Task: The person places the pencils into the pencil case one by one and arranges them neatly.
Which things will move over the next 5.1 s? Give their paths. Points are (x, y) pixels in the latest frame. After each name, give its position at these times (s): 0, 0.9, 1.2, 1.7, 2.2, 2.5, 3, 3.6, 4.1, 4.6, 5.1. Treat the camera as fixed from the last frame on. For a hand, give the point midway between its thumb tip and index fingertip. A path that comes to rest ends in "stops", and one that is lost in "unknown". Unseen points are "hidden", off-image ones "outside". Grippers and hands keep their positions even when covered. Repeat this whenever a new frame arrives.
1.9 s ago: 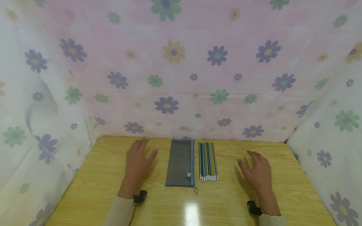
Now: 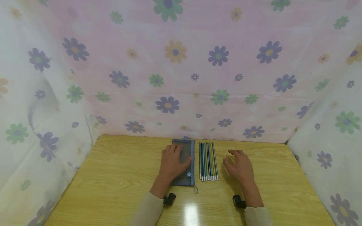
left hand: (184, 152) (191, 152) (191, 153) (191, 155) (188, 154) stops
right hand: (223, 155) (214, 152) (214, 153) (213, 156) (213, 156) (213, 157) (213, 158) (213, 161) (215, 166) stops

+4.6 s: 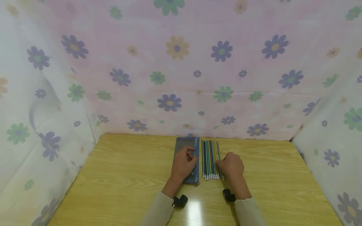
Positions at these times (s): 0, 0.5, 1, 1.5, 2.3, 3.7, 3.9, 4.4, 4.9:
blue striped pencil: (220, 159) (220, 160) (219, 159) (216, 159) (210, 159) (201, 160) (200, 160) (199, 160) hidden
right hand: (217, 166) (216, 165) (216, 165) (212, 163) (207, 162) (198, 161) stops

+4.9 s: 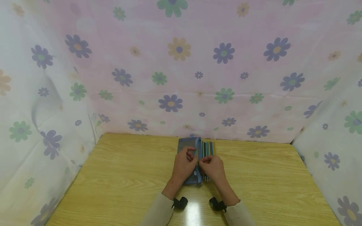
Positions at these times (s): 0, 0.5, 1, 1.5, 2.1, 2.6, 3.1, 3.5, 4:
right hand: (196, 163) (197, 162) (201, 159) (207, 157) (213, 156) (213, 158) (214, 160) (215, 161) (215, 166)

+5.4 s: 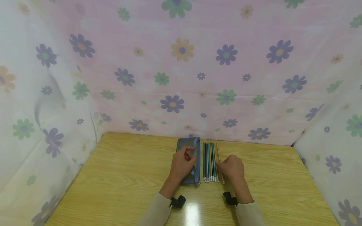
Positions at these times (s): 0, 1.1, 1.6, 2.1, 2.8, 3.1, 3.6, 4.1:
yellow striped pencil: (219, 163) (212, 161) (208, 162) (205, 162) (203, 161) (202, 162) (201, 162) hidden
right hand: (216, 168) (208, 166) (205, 166) (203, 164) (200, 164) stops

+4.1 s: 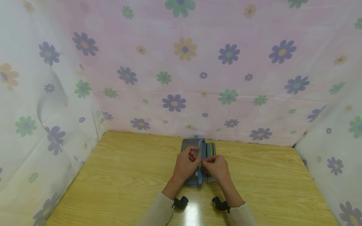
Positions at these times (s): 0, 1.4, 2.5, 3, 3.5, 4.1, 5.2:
right hand: (199, 163) (209, 156) (215, 161) (215, 163) (215, 166) stops

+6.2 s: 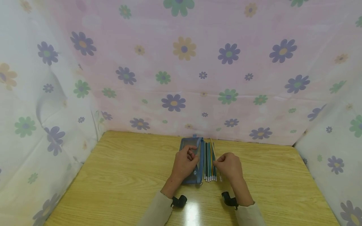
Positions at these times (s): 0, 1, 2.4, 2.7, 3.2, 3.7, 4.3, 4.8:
yellow striped pencil: (216, 159) (210, 158) (202, 160) (201, 161) hidden hidden hidden hidden
right hand: (212, 165) (207, 163) (199, 161) (198, 161) (199, 161) (203, 160) (209, 158) (212, 159)

